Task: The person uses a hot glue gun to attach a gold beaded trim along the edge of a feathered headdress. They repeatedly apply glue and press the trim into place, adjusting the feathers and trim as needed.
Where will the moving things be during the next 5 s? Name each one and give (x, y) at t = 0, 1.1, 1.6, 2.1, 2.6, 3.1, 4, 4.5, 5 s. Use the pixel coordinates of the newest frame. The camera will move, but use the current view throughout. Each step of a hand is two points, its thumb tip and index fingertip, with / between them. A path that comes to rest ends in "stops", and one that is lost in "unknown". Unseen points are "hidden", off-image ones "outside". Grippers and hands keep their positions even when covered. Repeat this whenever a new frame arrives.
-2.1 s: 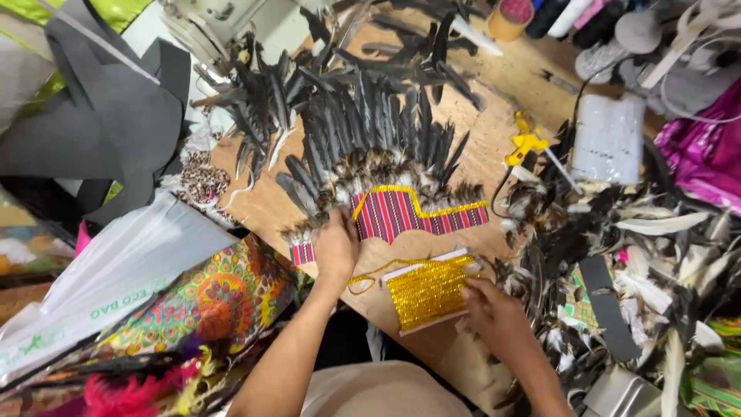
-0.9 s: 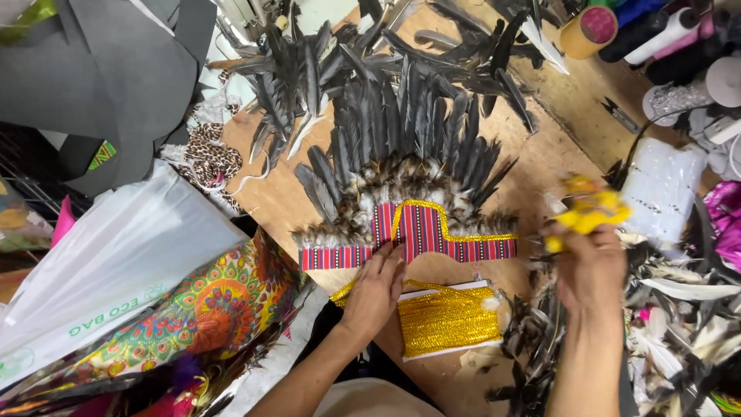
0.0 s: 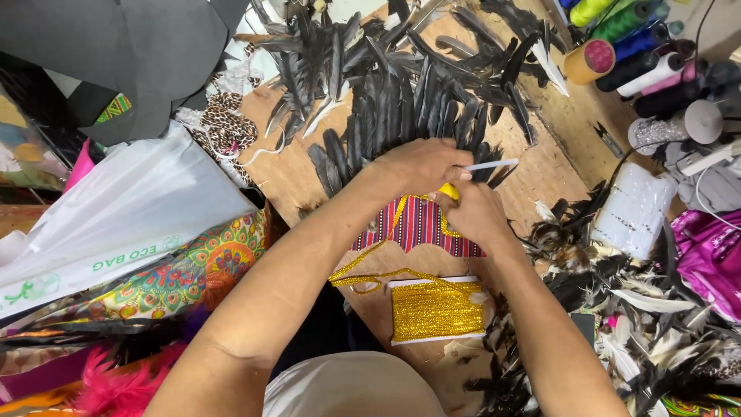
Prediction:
yellow hot glue gun: (448, 192) (436, 187) (428, 185) (421, 187) (418, 192) (415, 200) (409, 218) (410, 226) (419, 229)
left hand: (465, 174)/(475, 175) (450, 167)/(458, 171) (438, 170)/(444, 176) (431, 173)/(435, 178) (423, 177)/(431, 181) (411, 182)/(425, 186) (409, 201)/(417, 205) (411, 208)/(417, 213) (428, 221)/(438, 222)
right hand: (436, 199)/(445, 198) (426, 198)/(436, 197) (415, 195)/(429, 194) (410, 195)/(423, 194) (404, 201)/(417, 199) (401, 215)/(413, 211) (397, 231)/(411, 226) (401, 238)/(413, 233) (412, 243)/(421, 243)

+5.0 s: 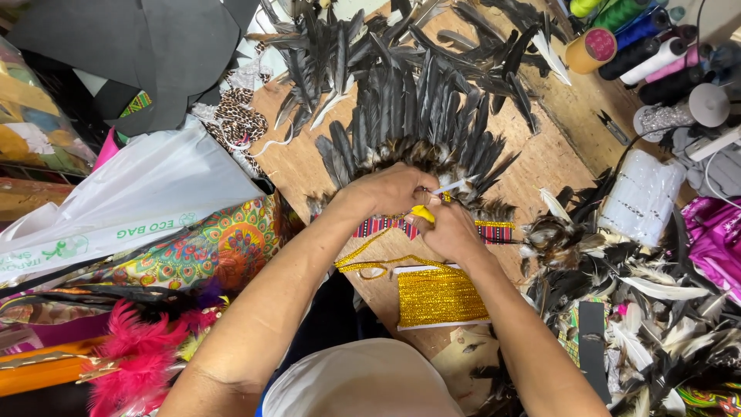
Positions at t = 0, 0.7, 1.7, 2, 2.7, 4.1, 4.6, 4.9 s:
yellow hot glue gun: (423, 213) (418, 214) (423, 194) (530, 157) (577, 163) stops
gold beaded trim strand: (377, 236) (377, 236) (377, 236) (377, 236) (400, 210) (380, 181) stops
left hand: (430, 201)/(440, 203) (422, 202)/(431, 207) (417, 180)/(436, 185) (400, 151)/(399, 146) (389, 239)/(383, 235) (377, 190)/(374, 193) (378, 188)/(374, 190) (386, 196)/(383, 196)
right hand: (416, 227)/(425, 229) (408, 226)/(417, 230) (408, 202)/(421, 202) (522, 167)/(525, 166) (511, 185)/(509, 186) (403, 183)/(412, 185) (401, 179)/(405, 182) (404, 199)/(394, 188)

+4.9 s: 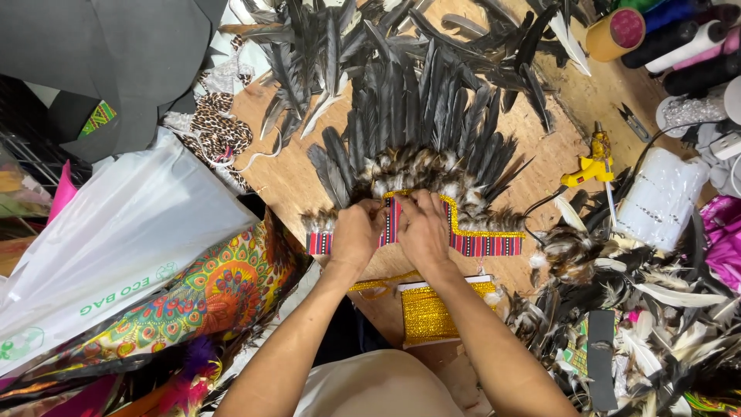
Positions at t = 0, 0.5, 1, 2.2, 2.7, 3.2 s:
gold beaded trim strand: (387, 198) (386, 209) (382, 210) (373, 227) (379, 264) (390, 266)
left hand: (388, 215)/(384, 212) (388, 224)/(383, 222) (380, 221)/(380, 220) (369, 240)/(370, 237) (369, 219)/(371, 220) (385, 238)/(381, 233)
right hand: (407, 215)/(396, 203) (403, 215)/(389, 204) (405, 211)/(393, 202) (413, 213)/(421, 204) (383, 345)/(377, 326) (413, 258)/(410, 250)

